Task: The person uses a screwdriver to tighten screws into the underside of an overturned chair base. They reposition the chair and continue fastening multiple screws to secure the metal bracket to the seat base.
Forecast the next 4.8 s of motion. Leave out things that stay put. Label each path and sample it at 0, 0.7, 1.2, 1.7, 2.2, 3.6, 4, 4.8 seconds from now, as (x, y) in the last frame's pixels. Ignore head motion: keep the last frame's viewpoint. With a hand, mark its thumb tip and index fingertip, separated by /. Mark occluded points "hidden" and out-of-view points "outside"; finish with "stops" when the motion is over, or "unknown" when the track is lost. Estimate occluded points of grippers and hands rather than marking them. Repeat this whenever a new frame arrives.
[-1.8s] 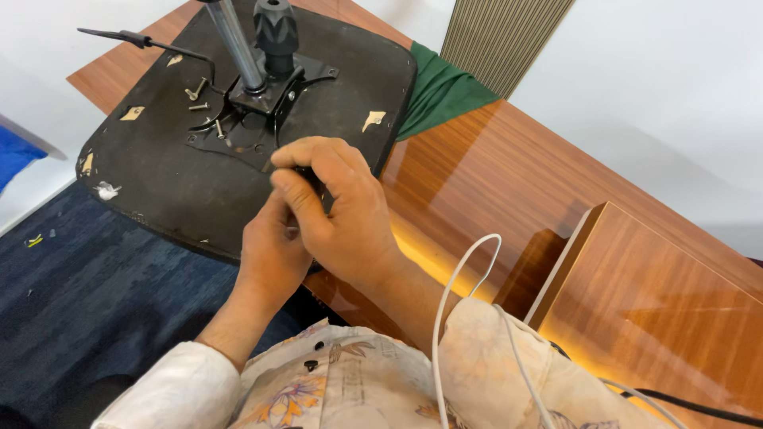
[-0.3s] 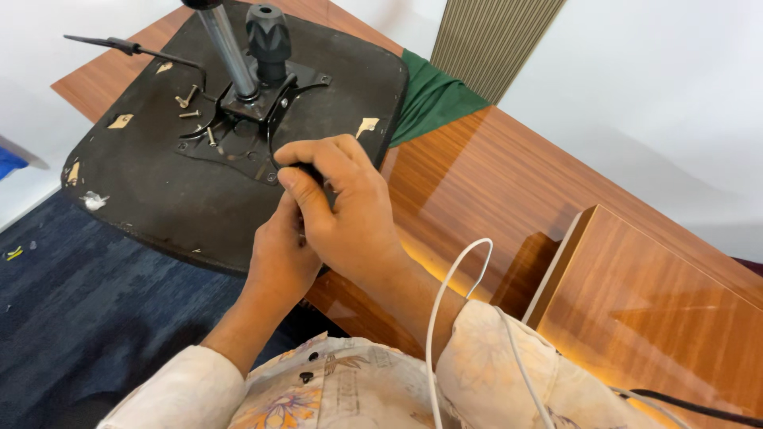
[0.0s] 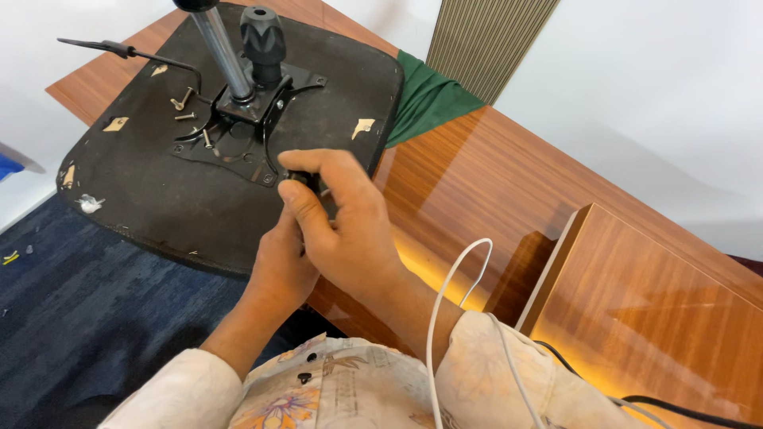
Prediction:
black-handled screwdriver: (305, 186) (307, 190) (310, 184) (316, 187) (313, 190) (308, 189) (316, 205) (311, 183)
left hand: (331, 228)/(319, 199) (326, 228)/(321, 200) (322, 213)/(314, 201) (325, 221)/(322, 201) (325, 229)/(319, 207) (324, 228)/(322, 211) (326, 228)/(307, 196) (320, 228)/(313, 206)
right hand: (285, 189)/(288, 162) (289, 190)/(286, 164) (287, 193)/(288, 166) (297, 194)/(294, 170) (290, 190)/(284, 170) (304, 185)/(292, 163) (285, 192)/(272, 181) (300, 186)/(295, 151)

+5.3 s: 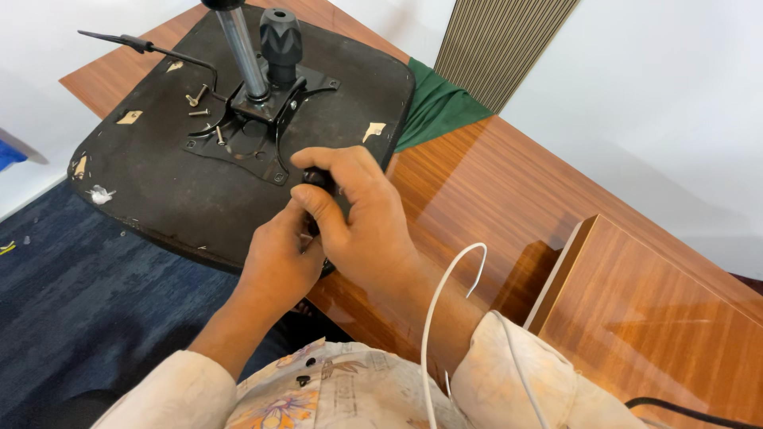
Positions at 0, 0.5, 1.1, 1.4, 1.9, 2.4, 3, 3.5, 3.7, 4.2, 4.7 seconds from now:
black-handled screwdriver: (317, 186) (312, 196) (308, 198) (312, 198) (318, 197) (311, 195) (304, 191) stops
left hand: (325, 230)/(321, 207) (331, 235)/(322, 223) (333, 231)/(321, 217) (332, 228)/(317, 211) (331, 236)/(321, 223) (328, 230)/(324, 222) (318, 225)/(313, 213) (325, 227)/(317, 217) (324, 235)/(312, 224) (325, 232)/(316, 224) (325, 221)/(314, 210)
right hand: (300, 191)/(297, 160) (292, 201)/(286, 179) (293, 201)/(280, 177) (283, 209)/(287, 168) (291, 206)/(293, 174) (297, 208)/(289, 173) (286, 202)/(292, 166) (292, 198)/(290, 164) (278, 211)/(284, 169) (290, 208)/(275, 177) (296, 201)/(289, 167)

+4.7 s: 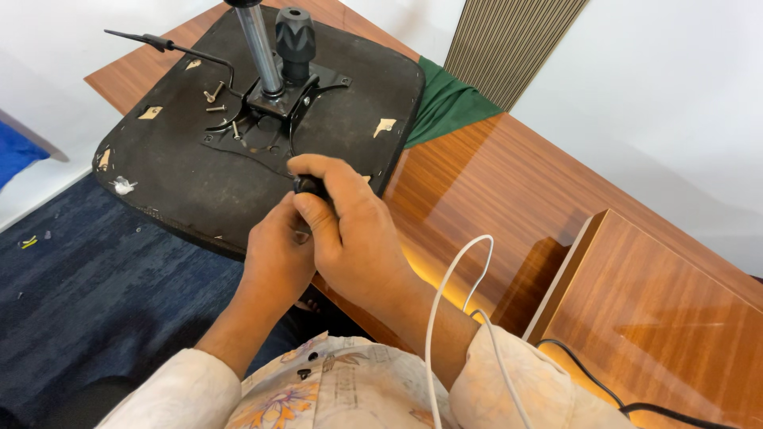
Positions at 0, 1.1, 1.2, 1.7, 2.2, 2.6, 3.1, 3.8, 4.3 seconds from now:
black-handled screwdriver: (309, 191) (313, 184) (313, 186) (308, 189) (316, 188) (302, 209) (317, 212) (304, 198) (317, 186)
left hand: (333, 219)/(322, 207) (328, 212)/(319, 208) (331, 223)/(316, 215) (339, 225)/(327, 214) (338, 234)/(330, 212) (344, 239)/(335, 214) (342, 234)/(327, 213) (333, 231)/(329, 214) (335, 233)/(328, 207)
right hand: (304, 198)/(298, 164) (307, 187)/(297, 153) (296, 198)/(297, 160) (298, 196)/(287, 162) (303, 201)/(300, 161) (272, 219)/(278, 179) (280, 222)/(293, 180) (280, 198)/(281, 171) (295, 189)/(293, 153)

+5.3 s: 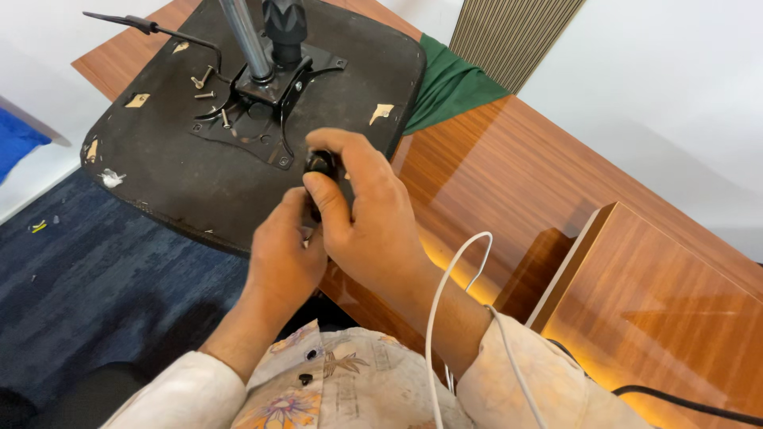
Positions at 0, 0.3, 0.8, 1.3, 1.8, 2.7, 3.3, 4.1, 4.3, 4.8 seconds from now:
black-handled screwdriver: (321, 170) (314, 184) (308, 203) (311, 201) (304, 179) (305, 184) (319, 180) (312, 182) (303, 178) (311, 169)
left hand: (327, 216)/(317, 196) (341, 225)/(321, 200) (333, 224)/(322, 203) (340, 224)/(328, 207) (336, 213)/(319, 192) (341, 211)/(328, 196) (332, 222)/(329, 203) (340, 216)/(330, 188) (333, 205)/(320, 190) (336, 212)/(332, 188)
right hand: (310, 177)/(313, 139) (295, 191)/(296, 164) (281, 203)/(276, 185) (292, 204)/(282, 166) (306, 189)/(285, 146) (297, 191)/(291, 157) (319, 177)/(315, 152) (295, 183)/(288, 161) (299, 174)/(288, 152) (309, 171)/(304, 145)

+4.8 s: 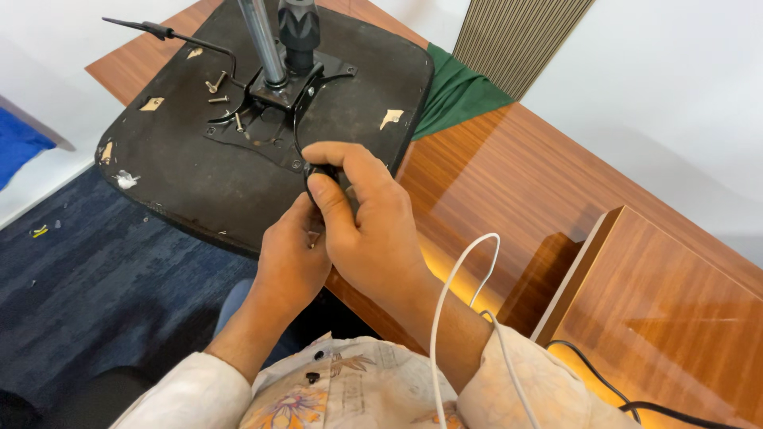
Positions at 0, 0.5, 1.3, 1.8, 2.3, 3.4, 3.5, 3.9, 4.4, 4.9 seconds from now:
black-handled screwdriver: (318, 179) (334, 184) (324, 195) (323, 199) (323, 190) (309, 193) (311, 193) (294, 208) (317, 192) (314, 191)
left hand: (341, 221)/(337, 196) (340, 229)/(335, 188) (344, 230)/(336, 217) (342, 229)/(335, 207) (345, 222)/(335, 213) (339, 228)/(332, 211) (338, 232)/(333, 217) (331, 227)/(327, 215) (326, 229)/(324, 207) (334, 234)/(331, 200)
right hand: (317, 181)/(313, 156) (315, 183)/(317, 166) (298, 189)/(299, 178) (317, 185)/(311, 170) (321, 196)/(308, 167) (302, 199)/(288, 173) (303, 207)/(283, 174) (286, 216)/(264, 197) (305, 194)/(292, 175) (304, 193)/(292, 173)

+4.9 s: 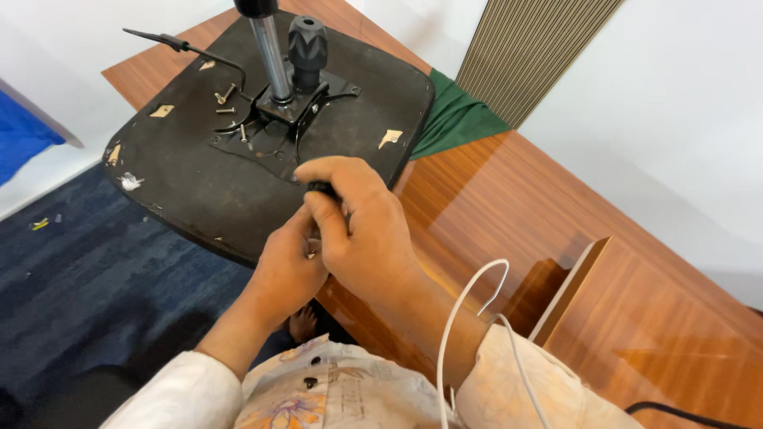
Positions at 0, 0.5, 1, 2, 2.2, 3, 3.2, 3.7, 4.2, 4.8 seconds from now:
black-handled screwdriver: (322, 193) (332, 183) (324, 185) (321, 188) (320, 189) (331, 187) (336, 193) (336, 204) (333, 192) (332, 196)
left hand: (338, 237)/(337, 203) (336, 223)/(332, 203) (343, 223)/(335, 202) (334, 231)/(322, 212) (332, 231)/(330, 202) (339, 222)/(332, 208) (344, 223)/(333, 200) (334, 222)/(324, 201) (340, 226)/(324, 212) (337, 228)/(333, 207)
right hand: (314, 195)/(304, 175) (328, 194)/(329, 166) (322, 187)/(313, 164) (312, 193)/(312, 167) (317, 185)/(305, 167) (331, 183)/(323, 161) (323, 192)/(319, 173) (308, 203)/(306, 187) (316, 198)/(320, 172) (311, 200)/(311, 183)

